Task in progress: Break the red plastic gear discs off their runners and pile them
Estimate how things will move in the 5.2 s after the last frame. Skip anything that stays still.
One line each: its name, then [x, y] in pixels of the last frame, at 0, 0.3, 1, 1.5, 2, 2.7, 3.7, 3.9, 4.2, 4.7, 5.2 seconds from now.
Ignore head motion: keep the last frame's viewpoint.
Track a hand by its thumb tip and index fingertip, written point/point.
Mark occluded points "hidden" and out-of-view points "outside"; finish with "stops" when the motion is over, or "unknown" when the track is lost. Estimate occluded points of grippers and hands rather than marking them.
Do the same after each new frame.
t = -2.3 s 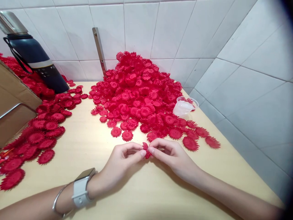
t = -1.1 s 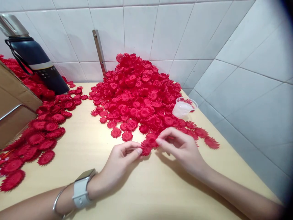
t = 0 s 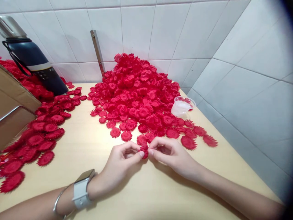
right hand: [151, 149]/[152, 154] [164, 127]/[167, 131] [149, 153]/[152, 160] [167, 125]/[171, 132] [145, 153]/[148, 156] [145, 154]/[147, 155] [147, 152]/[151, 156] [146, 152]/[150, 157] [148, 153]/[150, 158] [156, 144]/[159, 148] [162, 133]/[164, 136]

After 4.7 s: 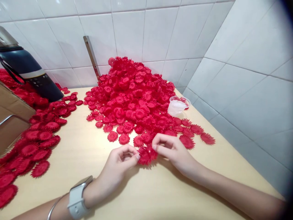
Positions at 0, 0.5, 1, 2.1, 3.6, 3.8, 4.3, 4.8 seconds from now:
stack of red gear discs: [144, 156] [141, 154] [154, 166] [145, 157] [146, 158] [144, 158] [140, 152] [141, 154]
red gear disc: hidden [152, 137] [155, 143] [152, 157] [158, 152] [172, 124] hidden hidden
left hand: [143, 155]/[141, 160] [142, 151]/[140, 157] [153, 173]/[154, 179] [145, 156]/[147, 161] [143, 161]/[143, 169] [143, 158]/[143, 168] [145, 157]/[147, 150] [147, 161]/[141, 140]
right hand: [153, 147]/[157, 151] [158, 135]/[160, 138] [152, 149]/[152, 142] [148, 157]/[155, 171] [149, 142]/[173, 153] [167, 119]/[179, 138] [154, 140]/[163, 147] [143, 160]/[146, 164]

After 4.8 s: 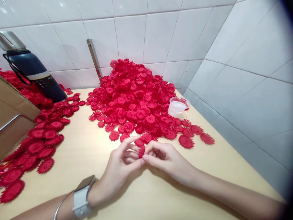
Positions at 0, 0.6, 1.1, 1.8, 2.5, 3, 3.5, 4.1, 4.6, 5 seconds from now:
stack of red gear discs: [142, 152] [145, 152] [144, 155] [145, 160] [140, 151] [144, 152] [144, 151] [144, 153] stops
left hand: [147, 159]/[142, 139] [146, 158]/[143, 140] [143, 154]/[140, 141] [146, 160]/[144, 148] [141, 150]/[136, 145] [146, 158]/[141, 149] [146, 157]/[142, 147] [143, 153]/[139, 145] stops
right hand: [143, 158]/[147, 162] [144, 151]/[148, 159] [148, 155]/[149, 159] [148, 163]/[151, 164] [158, 133]/[164, 140] [143, 156]/[148, 164] [144, 155]/[148, 163] [143, 155]/[145, 160] stops

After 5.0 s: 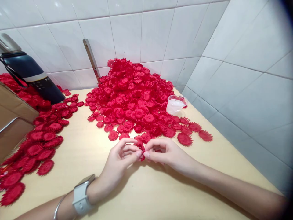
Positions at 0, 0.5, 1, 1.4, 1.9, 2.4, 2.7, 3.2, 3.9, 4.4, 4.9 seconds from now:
stack of red gear discs: [142, 153] [142, 154] [142, 153] [142, 154] [141, 151] [139, 148] [138, 150] [142, 152] [143, 154] [145, 158] [145, 160]
red gear disc: hidden hidden hidden hidden [155, 149] [162, 147] hidden hidden hidden hidden hidden
left hand: [143, 153]/[139, 146] [144, 155]/[140, 146] [144, 154]/[140, 146] [144, 154]/[140, 147] [143, 153]/[141, 146] [141, 150]/[140, 143] [139, 149]/[142, 144] [143, 152]/[146, 159] [143, 152]/[144, 159] [146, 155]/[143, 162] [146, 156]/[144, 163]
right hand: [143, 154]/[145, 159] [143, 153]/[146, 160] [143, 157]/[146, 159] [145, 156]/[147, 160] [150, 148]/[152, 152] [156, 130]/[158, 133] [152, 140]/[153, 145] [153, 155]/[149, 159] [150, 149]/[149, 154] [146, 153]/[153, 163] [144, 151]/[157, 165]

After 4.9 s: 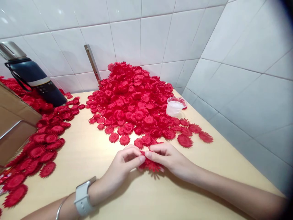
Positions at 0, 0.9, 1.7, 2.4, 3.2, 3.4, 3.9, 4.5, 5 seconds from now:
stack of red gear discs: [145, 161] [130, 142] [140, 150] [144, 151] [146, 153] [146, 153] [144, 158] stops
left hand: [146, 157]/[144, 165] [135, 145]/[133, 138] [141, 153]/[137, 139] [142, 155]/[138, 143] [145, 160]/[143, 146] [145, 160]/[142, 145] [145, 157]/[140, 145] [144, 157]/[139, 147] [145, 159]/[139, 153]
right hand: [144, 153]/[157, 167] [152, 135]/[151, 133] [157, 140]/[150, 152] [146, 150]/[151, 161] [145, 150]/[154, 164] [146, 150]/[152, 163] [145, 154]/[154, 168] [144, 158]/[154, 168] [148, 160]/[156, 169]

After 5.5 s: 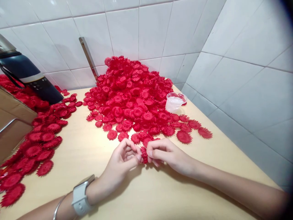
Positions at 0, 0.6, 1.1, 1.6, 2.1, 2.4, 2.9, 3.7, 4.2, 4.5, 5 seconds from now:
stack of red gear discs: [144, 155] [145, 157] [148, 157] [149, 159] [145, 161] [144, 159] [150, 164] [145, 164] [145, 161] [145, 156] [141, 156]
left hand: [143, 156]/[137, 153] [148, 159]/[148, 165] [147, 157]/[147, 162] [147, 158]/[150, 163] [148, 164]/[148, 168] [146, 163]/[147, 167] [152, 168]/[152, 175] [150, 169]/[148, 173] [143, 167]/[139, 172] [132, 153]/[130, 158] [139, 154]/[141, 153]
right hand: [149, 155]/[154, 164] [150, 157]/[156, 166] [153, 153]/[159, 160] [153, 153]/[159, 162] [148, 164]/[155, 170] [152, 162]/[155, 169] [164, 162]/[173, 172] [149, 168]/[156, 178] [149, 161]/[157, 169] [152, 149]/[162, 160] [149, 154]/[152, 163]

